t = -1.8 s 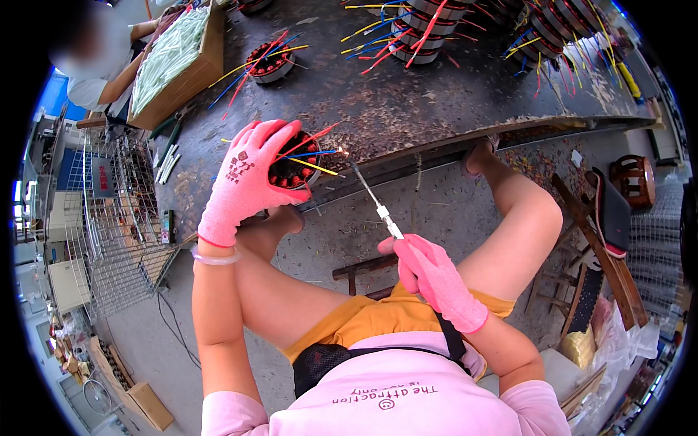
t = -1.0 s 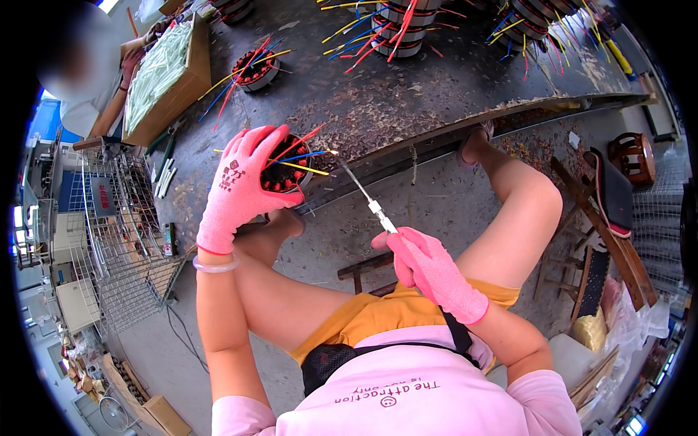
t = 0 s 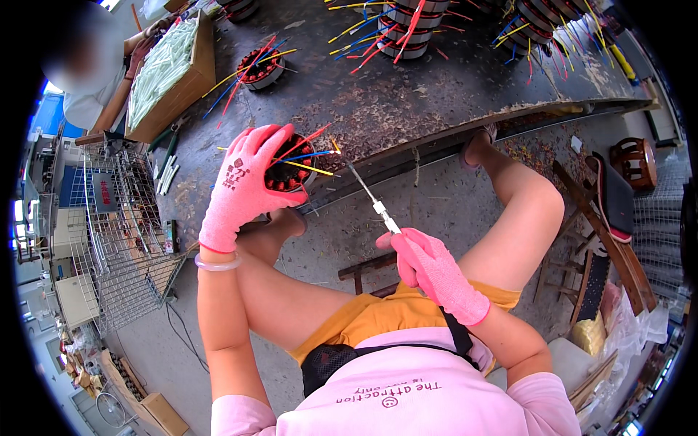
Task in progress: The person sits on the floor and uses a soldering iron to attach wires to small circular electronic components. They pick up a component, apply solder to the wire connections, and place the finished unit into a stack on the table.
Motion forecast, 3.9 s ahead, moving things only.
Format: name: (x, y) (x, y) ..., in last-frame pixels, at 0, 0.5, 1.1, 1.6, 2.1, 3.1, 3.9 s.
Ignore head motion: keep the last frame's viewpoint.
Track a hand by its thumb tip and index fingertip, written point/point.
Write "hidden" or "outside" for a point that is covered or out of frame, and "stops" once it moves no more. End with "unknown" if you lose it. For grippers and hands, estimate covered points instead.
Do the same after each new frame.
left hand: (294, 191)/(290, 129) (293, 192)/(290, 128) (293, 192)/(289, 128) (282, 197)/(290, 130) (277, 195)/(289, 130) stops

